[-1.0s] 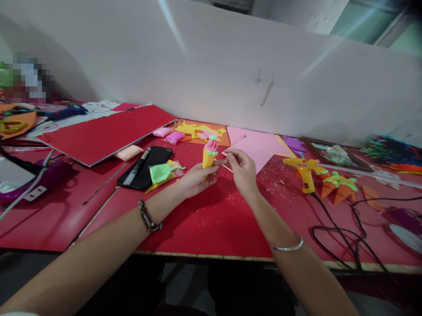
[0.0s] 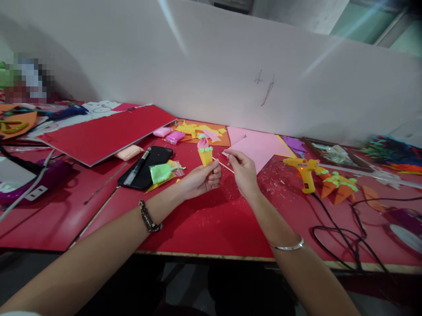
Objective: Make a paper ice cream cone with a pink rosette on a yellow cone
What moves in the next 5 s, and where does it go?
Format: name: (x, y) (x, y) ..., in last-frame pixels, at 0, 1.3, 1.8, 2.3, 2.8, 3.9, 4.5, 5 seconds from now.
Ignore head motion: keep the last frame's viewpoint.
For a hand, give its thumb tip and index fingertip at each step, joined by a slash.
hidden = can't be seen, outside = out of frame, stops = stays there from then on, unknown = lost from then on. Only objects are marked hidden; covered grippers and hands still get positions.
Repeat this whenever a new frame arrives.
yellow paper ice cream cone with pink and green top: (205, 154) (225, 163) (226, 162) (224, 165) (214, 160) (218, 159) stops
left hand: (221, 160)/(216, 173) (231, 175)/(227, 174) (215, 162)/(216, 169) (225, 173)/(224, 175) (218, 171)/(221, 173) (224, 167)/(221, 176) (225, 171)/(226, 174) (227, 172)/(226, 177)
right hand: (231, 155)/(225, 151) (235, 150)/(225, 151) (237, 149)/(229, 151) (229, 154)/(225, 157) (228, 156)/(223, 154) (225, 157)/(221, 155) stops

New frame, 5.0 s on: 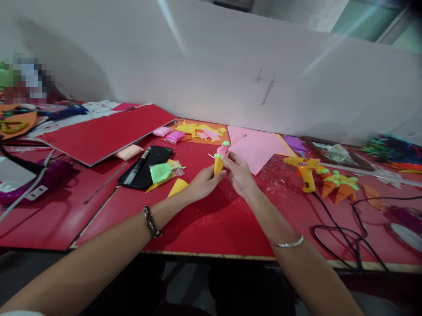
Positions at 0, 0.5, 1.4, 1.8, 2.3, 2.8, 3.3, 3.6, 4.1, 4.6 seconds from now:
yellow paper ice cream cone with pink and green top: (220, 159) (204, 151) (202, 150) (205, 152) (212, 156) (217, 159) (218, 161) stops
left hand: (227, 171)/(226, 176) (215, 158)/(219, 163) (211, 155)/(218, 156) (216, 159)/(219, 166) (224, 165)/(222, 177) (229, 169)/(223, 182) (227, 173)/(224, 184) (229, 174)/(223, 186) (229, 174)/(223, 187) (229, 173)/(225, 182)
right hand: (223, 157)/(220, 152) (221, 159)/(217, 154) (218, 163)/(215, 162) (228, 154)/(224, 153) (231, 152)/(227, 151) (226, 156)/(223, 153) (223, 158)/(221, 150) stops

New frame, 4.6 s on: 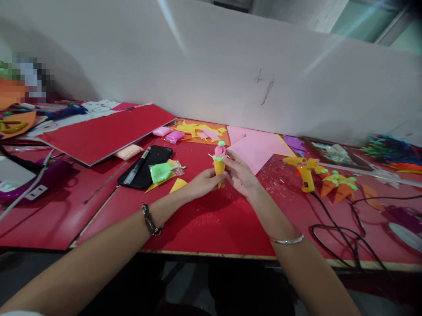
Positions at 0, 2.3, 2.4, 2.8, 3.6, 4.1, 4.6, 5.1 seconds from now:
yellow paper ice cream cone with pink and green top: (220, 162) hidden (185, 141) (200, 149) (199, 149) stops
right hand: (223, 158)/(221, 151) (203, 166)/(198, 165) (208, 166)/(205, 165) (213, 164)/(212, 161) (214, 165)/(209, 164) (217, 160)/(212, 161) (221, 157)/(219, 156) (221, 156)/(220, 156)

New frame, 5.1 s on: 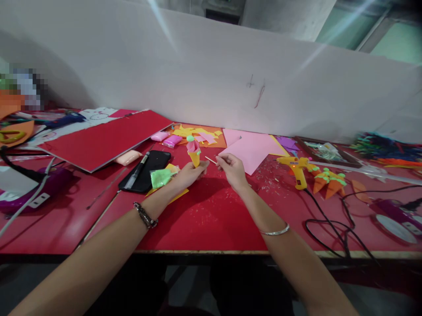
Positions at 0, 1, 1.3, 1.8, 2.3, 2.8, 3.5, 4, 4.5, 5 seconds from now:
yellow paper ice cream cone with pink and green top: (194, 153) (196, 156) (197, 156) (202, 157) (205, 160) (208, 161) (208, 161) (209, 161) (207, 159) (190, 151)
left hand: (211, 162)/(203, 173) (213, 169)/(205, 176) (213, 169)/(205, 176) (213, 172)/(205, 184) (210, 176)/(203, 188) (210, 176)/(203, 187) (210, 175)/(203, 186) (211, 175)/(204, 185) (212, 173)/(204, 181) (206, 157)/(204, 168)
right hand: (218, 158)/(217, 158) (223, 154)/(217, 157) (219, 157)/(219, 156) (219, 158)/(217, 154) (211, 162)/(209, 160) (213, 161)/(210, 159) (212, 161)/(217, 157) (213, 161)/(216, 155) (211, 162)/(216, 153) (209, 168)/(204, 166)

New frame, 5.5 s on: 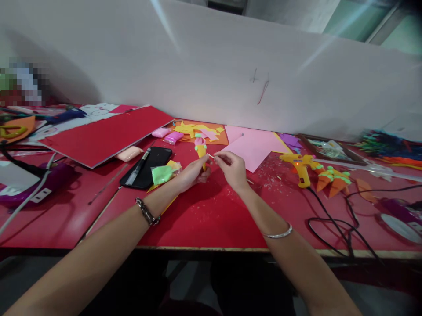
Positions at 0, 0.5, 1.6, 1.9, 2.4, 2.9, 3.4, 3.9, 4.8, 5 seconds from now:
yellow paper ice cream cone with pink and green top: (201, 150) (206, 152) (211, 156) (211, 156) (211, 157) (212, 157) (212, 157) (178, 136) (176, 146) (175, 146)
green clay in a clear plastic bag: (163, 174) (163, 174) (163, 174) (163, 174) (163, 174) (163, 174) (163, 174) (163, 174) (163, 174) (184, 181)
left hand: (210, 155)/(214, 164) (217, 162)/(213, 176) (222, 171)/(215, 180) (222, 171)/(215, 181) (221, 172)/(215, 182) (223, 174)/(215, 183) (223, 174)/(215, 183) (190, 147)/(190, 155) (185, 142)/(191, 151) (185, 144)/(190, 151)
right hand: (217, 156)/(215, 157) (224, 151)/(221, 152) (218, 155)/(215, 155) (217, 156)/(216, 154) (215, 155)/(214, 147) (215, 156)/(216, 149) (215, 155)/(216, 148) (223, 151)/(215, 150) (200, 177)/(196, 175) (196, 175)/(192, 174)

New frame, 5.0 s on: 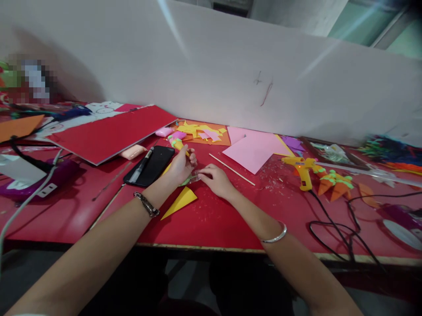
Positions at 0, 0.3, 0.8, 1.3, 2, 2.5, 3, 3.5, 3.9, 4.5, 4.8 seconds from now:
yellow paper ice cream cone with pink and green top: (179, 146) (178, 146) (177, 146) (178, 146) (190, 144) (196, 147) (195, 146) (202, 149) (206, 153) stops
left hand: (188, 143)/(192, 151) (188, 144)/(192, 151) (186, 145)/(191, 151) (188, 147)/(192, 152) (200, 149)/(202, 159) (210, 157)/(208, 166) (207, 153)/(207, 161) (211, 159)/(207, 165) (213, 164)/(209, 172) (215, 163)/(211, 168) (215, 163)/(212, 167)
right hand: (198, 175)/(194, 174) (193, 180)/(192, 175) (191, 179)/(191, 179) (203, 163)/(200, 163) (212, 157)/(213, 157) (219, 153)/(216, 149) (221, 152)/(220, 150) (219, 153)/(217, 148) (213, 156)/(212, 147) (217, 153)/(215, 147) (219, 153)/(215, 148)

